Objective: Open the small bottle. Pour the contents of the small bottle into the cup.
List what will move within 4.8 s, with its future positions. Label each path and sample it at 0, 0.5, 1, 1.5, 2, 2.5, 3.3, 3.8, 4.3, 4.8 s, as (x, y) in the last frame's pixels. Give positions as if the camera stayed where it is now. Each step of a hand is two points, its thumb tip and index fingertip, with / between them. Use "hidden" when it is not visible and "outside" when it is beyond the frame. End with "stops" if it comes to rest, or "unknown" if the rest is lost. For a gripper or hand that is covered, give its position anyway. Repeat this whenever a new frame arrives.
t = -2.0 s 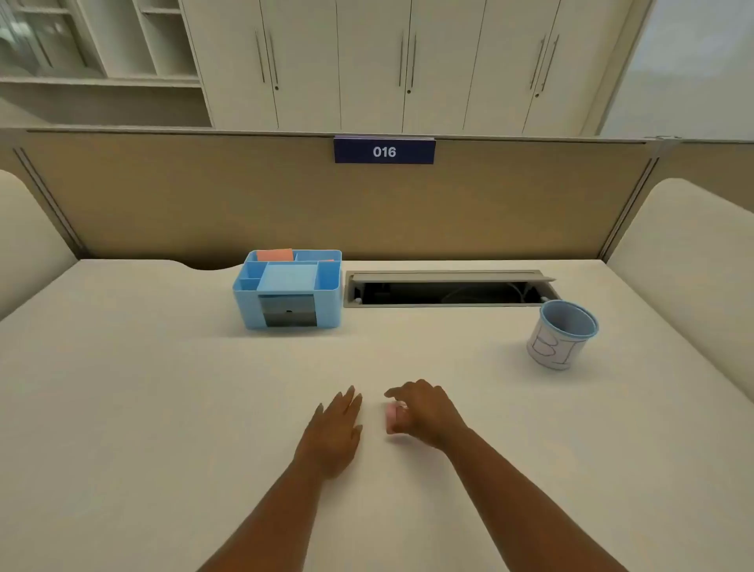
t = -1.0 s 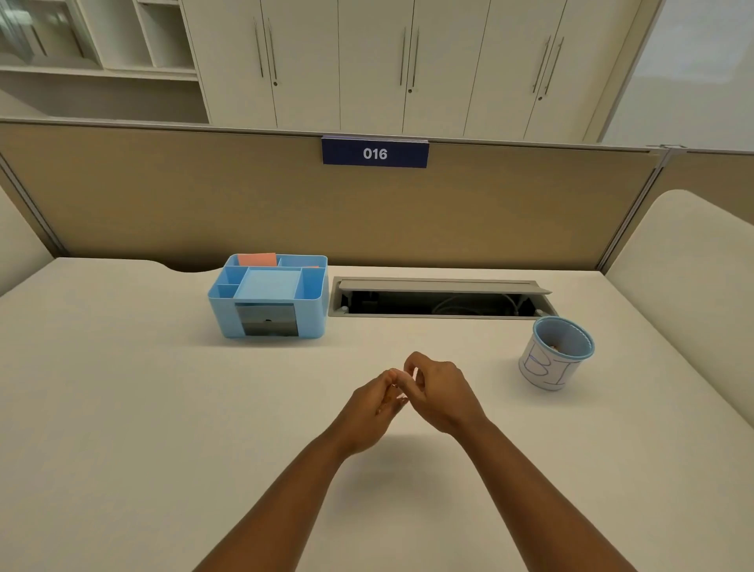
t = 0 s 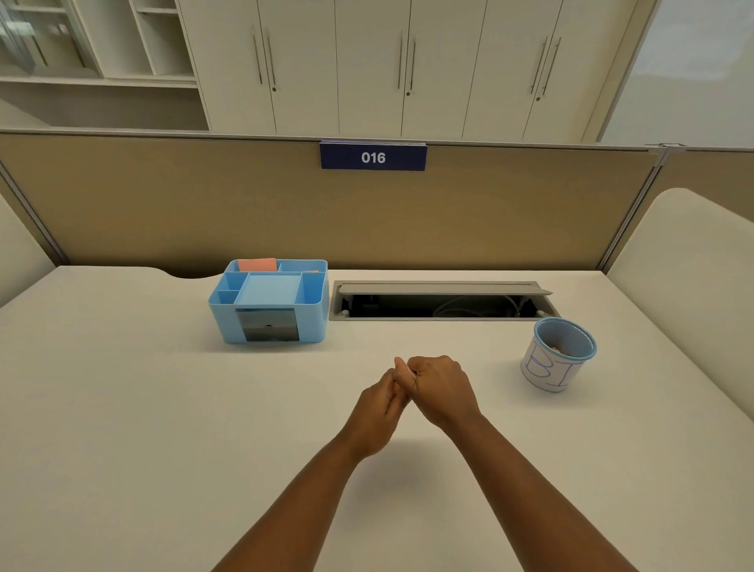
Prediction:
small clear bottle: hidden (394, 377) (383, 381) (389, 385) (400, 373) (460, 359) (596, 330) (582, 335) (575, 330) (572, 315)
pink bottle cap: hidden (417, 355) (427, 398) (421, 416) stops
left hand: (408, 383)/(418, 373) (404, 379)/(403, 370) (398, 384)/(393, 365) (404, 386)/(397, 368) (414, 371)/(404, 352) (475, 360)/(452, 331) (550, 367)/(539, 330) (551, 376)/(549, 327) (547, 373)/(543, 324) (571, 335)/(552, 304)
right hand: (400, 356)/(413, 386) (420, 348)/(416, 357) (419, 406)/(423, 393) (415, 420)/(417, 410) (439, 403)/(446, 378) (452, 373)/(467, 356) (595, 333)/(602, 324) (579, 336)/(586, 325) (576, 326)/(576, 310) (574, 306)/(585, 291)

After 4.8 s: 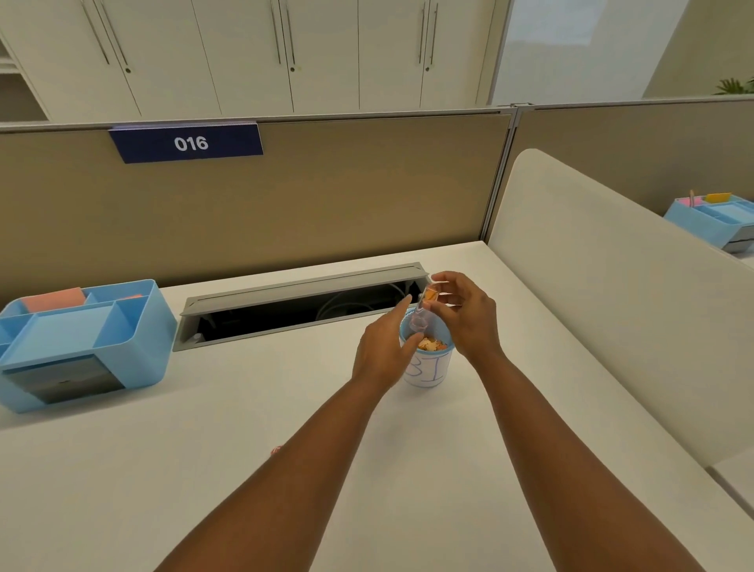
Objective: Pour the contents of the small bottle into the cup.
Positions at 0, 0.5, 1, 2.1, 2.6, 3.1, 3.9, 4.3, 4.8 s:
small clear bottle: (425, 304) (427, 303) (428, 305) (429, 310) (411, 308) (395, 313) (417, 302) (407, 307) (408, 313)
left hand: (425, 327)/(406, 294) (437, 312)/(431, 298) (440, 317)/(429, 300) (433, 320)/(420, 299) (431, 322)/(418, 290) (413, 310)/(409, 288) (400, 307)/(397, 301) (387, 308)/(386, 301) (395, 312)/(394, 292)
right hand: (425, 293)/(436, 275) (422, 303)/(436, 282) (420, 307)/(438, 278) (428, 304)/(439, 285) (434, 298)/(432, 301) (415, 298)/(411, 291) (411, 324)/(412, 302) (429, 313)/(429, 305) (433, 306)/(435, 283)

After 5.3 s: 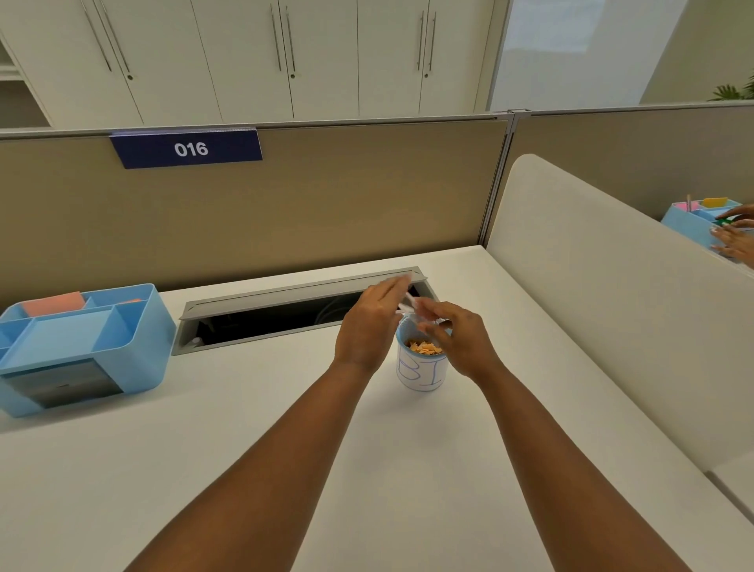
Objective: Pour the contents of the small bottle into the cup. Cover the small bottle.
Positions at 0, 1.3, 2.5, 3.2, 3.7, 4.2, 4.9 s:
small clear bottle: (408, 308) (291, 335) (195, 391) (144, 385) (148, 393) (145, 390) (146, 398)
pink bottle cap: hidden (270, 469) (135, 359) (100, 365) (101, 368) (95, 373) (105, 380)
left hand: (398, 311)/(406, 272) (292, 346)/(280, 326) (205, 407)/(200, 381) (152, 376)/(172, 393) (141, 369)/(163, 406) (140, 370)/(160, 404) (137, 376)/(160, 409)
right hand: (420, 318)/(418, 294) (323, 323)/(329, 309) (179, 334)/(180, 327) (147, 336)/(145, 322) (142, 343)/(141, 329) (135, 359)/(134, 334) (133, 367)/(143, 349)

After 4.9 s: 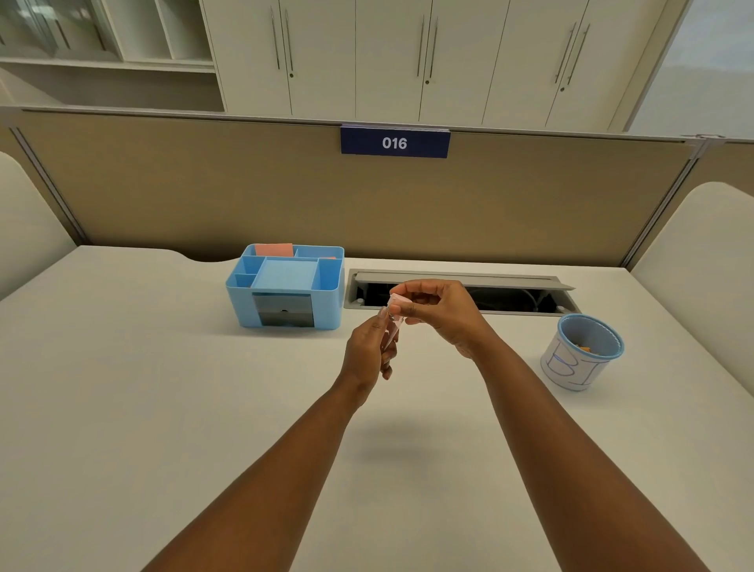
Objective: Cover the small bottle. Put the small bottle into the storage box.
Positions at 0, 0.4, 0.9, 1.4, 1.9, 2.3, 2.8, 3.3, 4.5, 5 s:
small clear bottle: (391, 327) (389, 323) (390, 325) (393, 330) (396, 325) (385, 324) (343, 306) (278, 276) (248, 281) (250, 280)
pink bottle cap: (398, 303) (396, 303) (397, 307) (402, 312) (402, 305) (394, 305) (360, 292) (293, 268) (249, 273) (249, 271)
left hand: (385, 309)/(401, 337) (383, 310)/(398, 337) (386, 308)/(401, 335) (392, 310)/(401, 337) (392, 301)/(405, 331) (372, 299)/(393, 325) (302, 320)/(295, 302) (238, 328)/(226, 280) (244, 326)/(232, 283) (244, 323)/(232, 283)
right hand: (391, 301)/(390, 290) (395, 302)/(392, 293) (395, 309)/(388, 296) (399, 316)/(393, 304) (394, 306)/(396, 301) (394, 313)/(385, 291) (350, 297)/(358, 283) (282, 268)/(294, 260) (238, 272)/(246, 266) (244, 280)/(247, 261)

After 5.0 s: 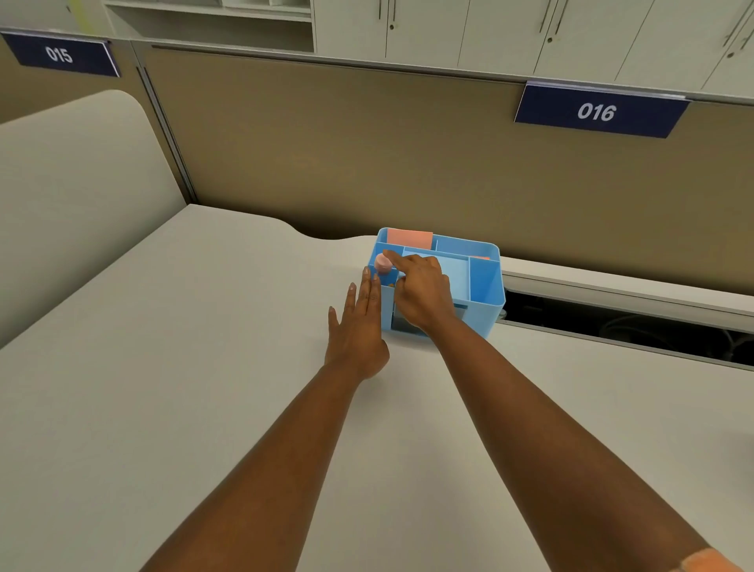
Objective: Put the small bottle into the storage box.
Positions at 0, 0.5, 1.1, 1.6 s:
right hand: (390, 277)/(391, 253) (422, 284)/(426, 245) (433, 280)/(434, 262) (393, 287)/(392, 277)

